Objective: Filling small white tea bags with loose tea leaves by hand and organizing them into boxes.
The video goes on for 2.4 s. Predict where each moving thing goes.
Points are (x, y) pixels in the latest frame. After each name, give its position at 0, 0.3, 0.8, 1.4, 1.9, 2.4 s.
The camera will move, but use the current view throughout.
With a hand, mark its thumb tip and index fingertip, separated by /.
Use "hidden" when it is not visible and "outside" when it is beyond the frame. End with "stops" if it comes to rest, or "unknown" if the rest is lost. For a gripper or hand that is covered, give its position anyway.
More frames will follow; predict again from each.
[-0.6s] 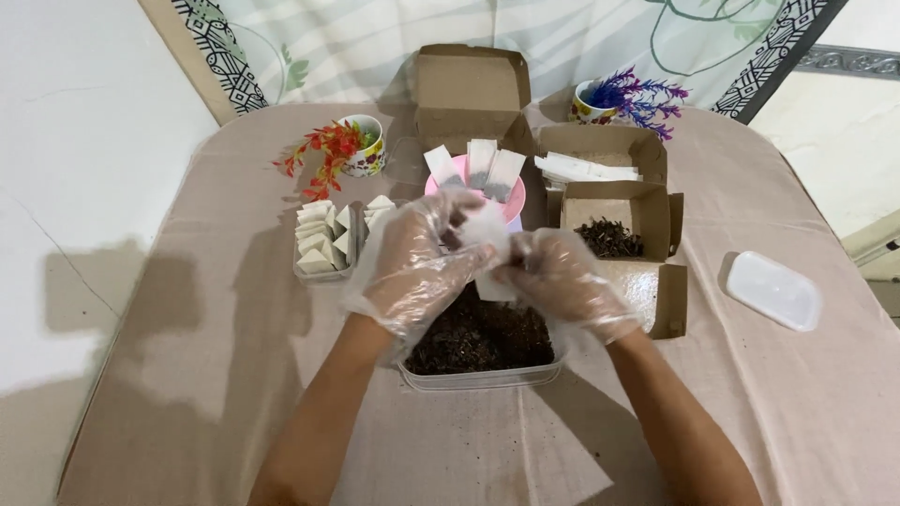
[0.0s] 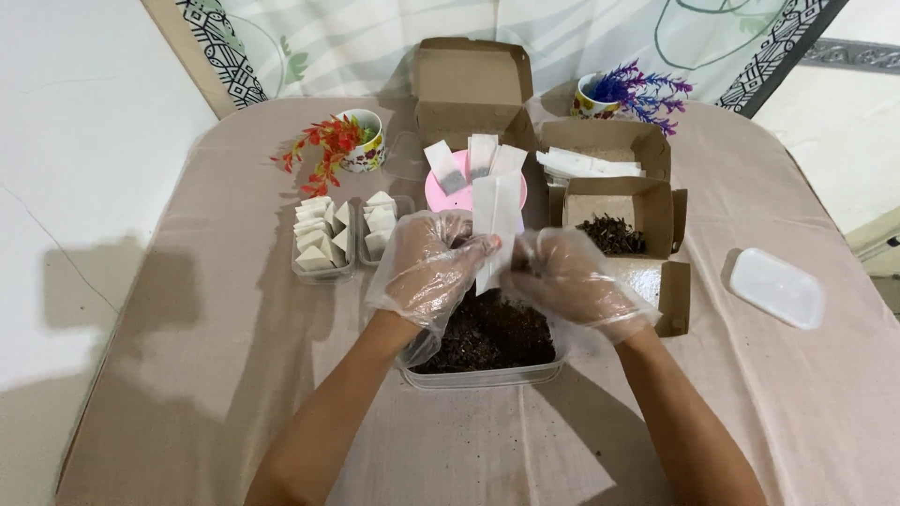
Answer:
empty white tea bag: (495, 233) (490, 233) (492, 239) (502, 240) (517, 231) (527, 240)
left hand: (505, 246)/(494, 228) (499, 235)/(470, 242) (492, 241)/(473, 249) (489, 254)/(476, 268) stops
right hand: (509, 273)/(508, 281) (516, 283)/(513, 290) (514, 271)/(507, 271) (497, 260)/(506, 271) (506, 268)/(514, 280) (509, 274)/(512, 286)

